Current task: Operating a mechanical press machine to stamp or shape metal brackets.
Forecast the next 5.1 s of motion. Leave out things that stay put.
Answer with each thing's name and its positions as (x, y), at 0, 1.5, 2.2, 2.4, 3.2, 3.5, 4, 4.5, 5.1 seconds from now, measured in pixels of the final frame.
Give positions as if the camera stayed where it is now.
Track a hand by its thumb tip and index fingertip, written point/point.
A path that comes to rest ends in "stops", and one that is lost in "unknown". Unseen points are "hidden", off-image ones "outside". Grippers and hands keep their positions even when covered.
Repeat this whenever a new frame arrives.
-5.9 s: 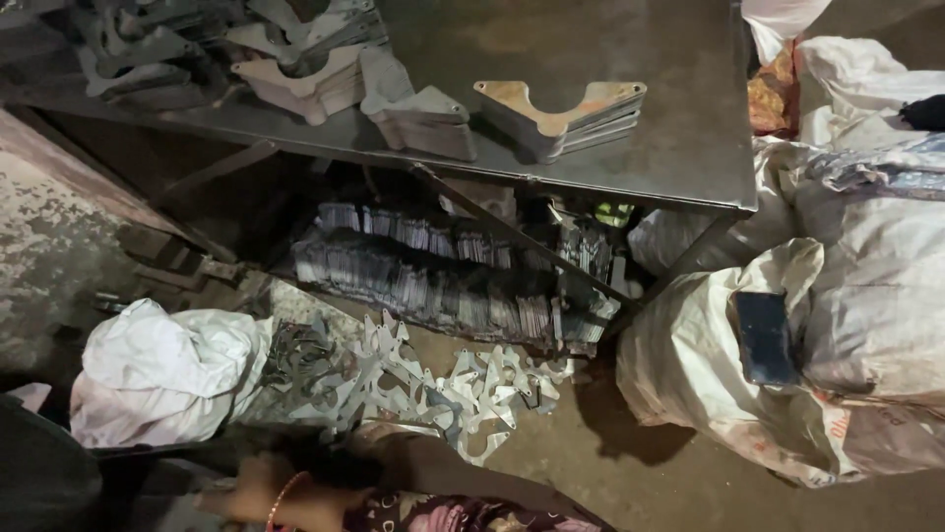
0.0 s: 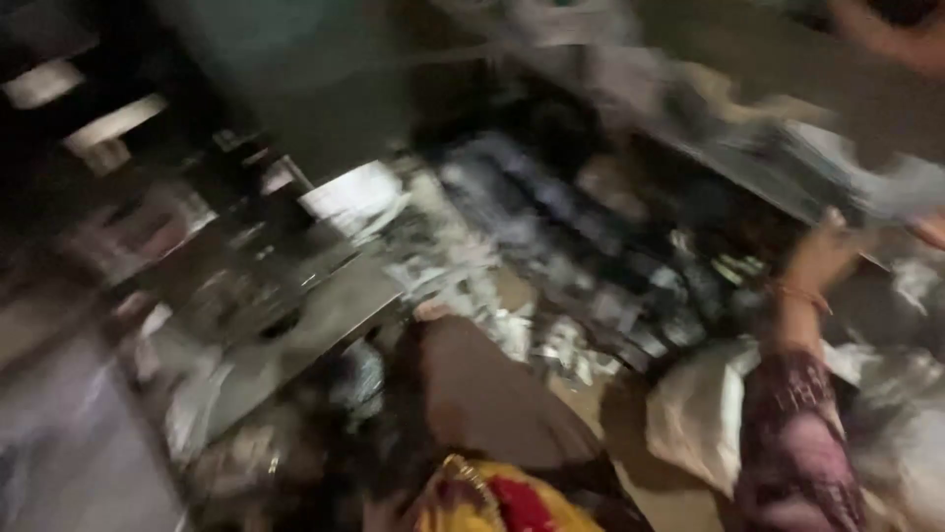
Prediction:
small stack of metal bracket blanks: hidden outside outside outside outside outside outside (71, 471) (71, 461)
left hand: (426, 517)/(417, 518) (92, 531)/(102, 525) outside outside outside outside outside (227, 445)/(182, 421) (245, 436)/(197, 410)
right hand: (831, 215)/(873, 222) (347, 359)/(340, 343) (102, 381)/(123, 369) (86, 402)/(114, 371) (24, 450)/(68, 428) (38, 473)/(64, 460) (127, 434)/(139, 414) (254, 339)/(264, 331) (247, 360)/(268, 344)

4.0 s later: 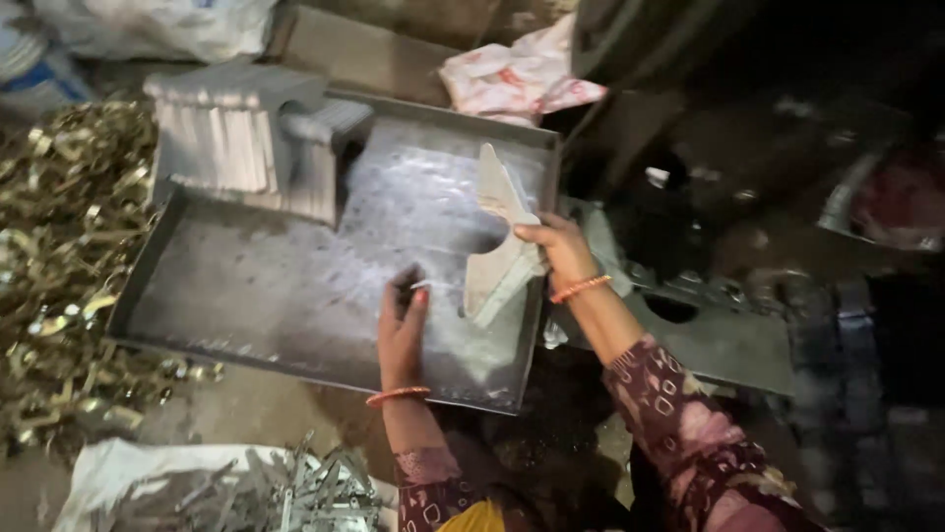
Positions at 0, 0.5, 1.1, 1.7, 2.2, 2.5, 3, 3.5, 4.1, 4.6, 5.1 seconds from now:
small stack of metal bracket blanks: (503, 244) (623, 272) (616, 265) (624, 268) (647, 279) (633, 271) stops
flat notched metal bracket: hidden hidden hidden hidden hidden hidden (722, 362) (731, 358) (747, 353) (747, 351) (717, 365)
left hand: (423, 294)/(414, 274) (593, 326)/(577, 273) (581, 325)/(576, 273) (579, 341)/(573, 290) (578, 336)/(579, 288) (581, 323)/(583, 284) (639, 404)/(647, 363) (666, 411)/(673, 377) (657, 399)/(667, 371) (662, 395)/(672, 369) (584, 303)/(578, 271)
right hand: (520, 231)/(517, 220) (622, 262)/(615, 258) (601, 268)/(602, 266) (611, 315)/(631, 277) (616, 318)/(633, 286) (634, 342)/(638, 316) (677, 324)/(659, 321) (669, 335)/(663, 320) (680, 320)/(682, 313) (699, 371)/(688, 348) (673, 351)/(670, 340)

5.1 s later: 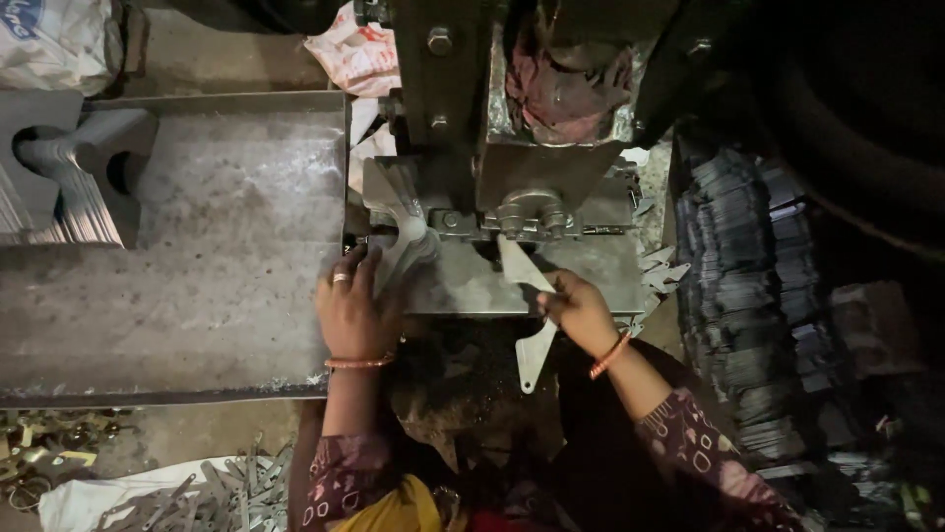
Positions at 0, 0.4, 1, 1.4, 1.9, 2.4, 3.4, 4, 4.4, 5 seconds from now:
flat notched metal bracket: (540, 307) (532, 293) (565, 300) (616, 267) (622, 259) (622, 259) (622, 259) hidden hidden hidden
flat notched metal bracket: hidden hidden (521, 287) (532, 284) (537, 285) (500, 311) (537, 296) (601, 300) (607, 299) (613, 276)
flat notched metal bracket: hidden hidden hidden hidden hidden hidden (443, 236) (540, 288) stops
left hand: (399, 280)/(381, 250) (392, 284)/(376, 256) (497, 335)/(488, 320) (518, 329)/(509, 323) (521, 331)/(515, 321) (465, 336)/(473, 301) (427, 312)/(418, 287) (502, 345)/(495, 332) (522, 345)/(504, 335) (524, 335)/(514, 322)
right hand: (538, 295)/(536, 284) (540, 280)/(541, 273) (563, 283)/(563, 261) (625, 244)/(633, 228) (572, 272)/(562, 247) (540, 325)/(532, 305) (528, 277)/(538, 252) (589, 284)/(583, 259) (597, 283)/(592, 253) (612, 240)/(627, 218)

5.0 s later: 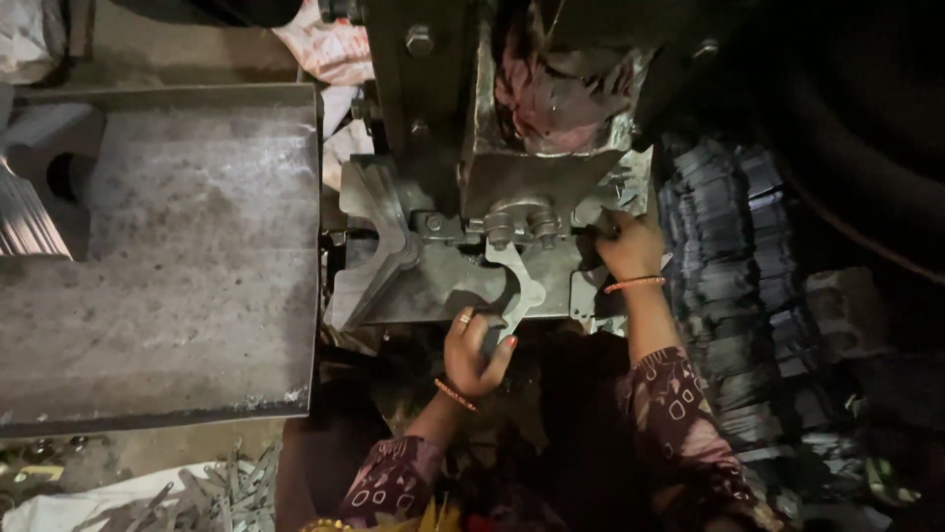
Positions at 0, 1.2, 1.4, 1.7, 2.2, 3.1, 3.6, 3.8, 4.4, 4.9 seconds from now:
flat notched metal bracket: (598, 270) (607, 245) (607, 245) (607, 245) hidden hidden hidden hidden hidden hidden
flat notched metal bracket: (523, 287) (525, 296) (520, 294) (526, 290) (580, 289) (608, 239) (608, 239) (608, 239) (608, 239) hidden
flat notched metal bracket: hidden hidden hidden hidden (517, 283) (514, 292) (512, 318) (536, 298) (519, 287) (573, 291)
left hand: (509, 338)/(498, 325) (370, 286)/(337, 248) (375, 293)/(356, 260) (380, 301)/(366, 273) (496, 335)/(486, 318) (517, 329)/(496, 301) (372, 280)/(337, 250) (375, 279)/(346, 252) (373, 283)/(358, 263) (465, 327)/(453, 312)
right hand: (595, 232)/(611, 209) (520, 276)/(517, 267) (517, 270)/(512, 261) (522, 264)/(519, 256) (572, 273)/(570, 249) (537, 292)/(519, 270) (527, 320)/(524, 312) (532, 275)/(526, 273) (515, 256)/(515, 256) (564, 271)/(563, 256)

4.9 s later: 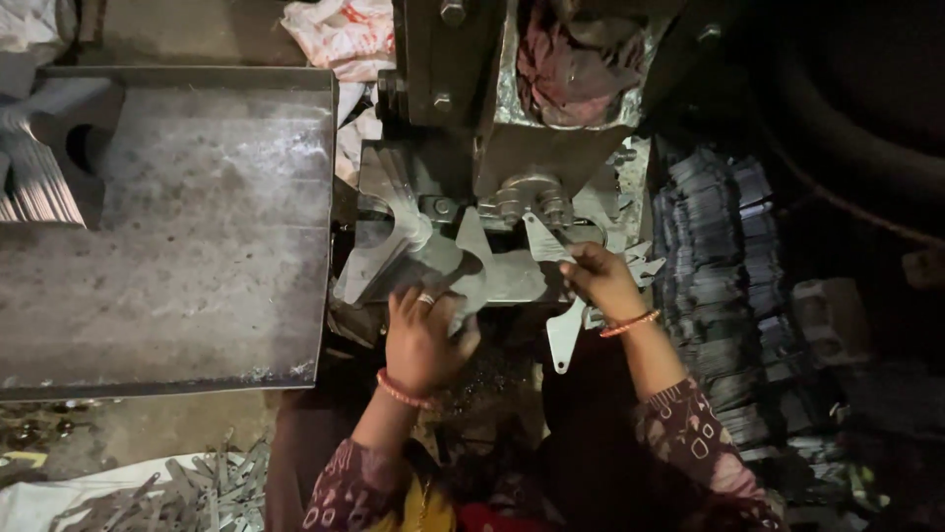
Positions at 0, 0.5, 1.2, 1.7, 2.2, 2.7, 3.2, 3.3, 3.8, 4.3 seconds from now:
flat notched metal bracket: (571, 288) (593, 268) (598, 259) (598, 251) (597, 240) (597, 240) (597, 240) (597, 240) hidden hidden
flat notched metal bracket: (478, 269) (519, 272) (519, 273) (518, 277) (496, 335) (522, 282) (521, 279) (524, 279) (574, 282) (595, 261)
left hand: (469, 316)/(457, 301) (506, 319)/(491, 311) (510, 316)/(505, 290) (509, 321)/(507, 283) (408, 283)/(387, 245) (375, 281)/(366, 242) (370, 277)/(367, 246) (372, 275)/(363, 248) (496, 327)/(503, 295) (506, 324)/(508, 295)
right hand: (562, 270)/(561, 256) (584, 240)/(590, 228) (595, 231)/(609, 217) (577, 264)/(578, 229) (524, 341)/(516, 325) (520, 255)/(519, 259) (522, 253)/(520, 256) (523, 255)/(521, 258) (567, 259)/(566, 252) (601, 227)/(611, 217)

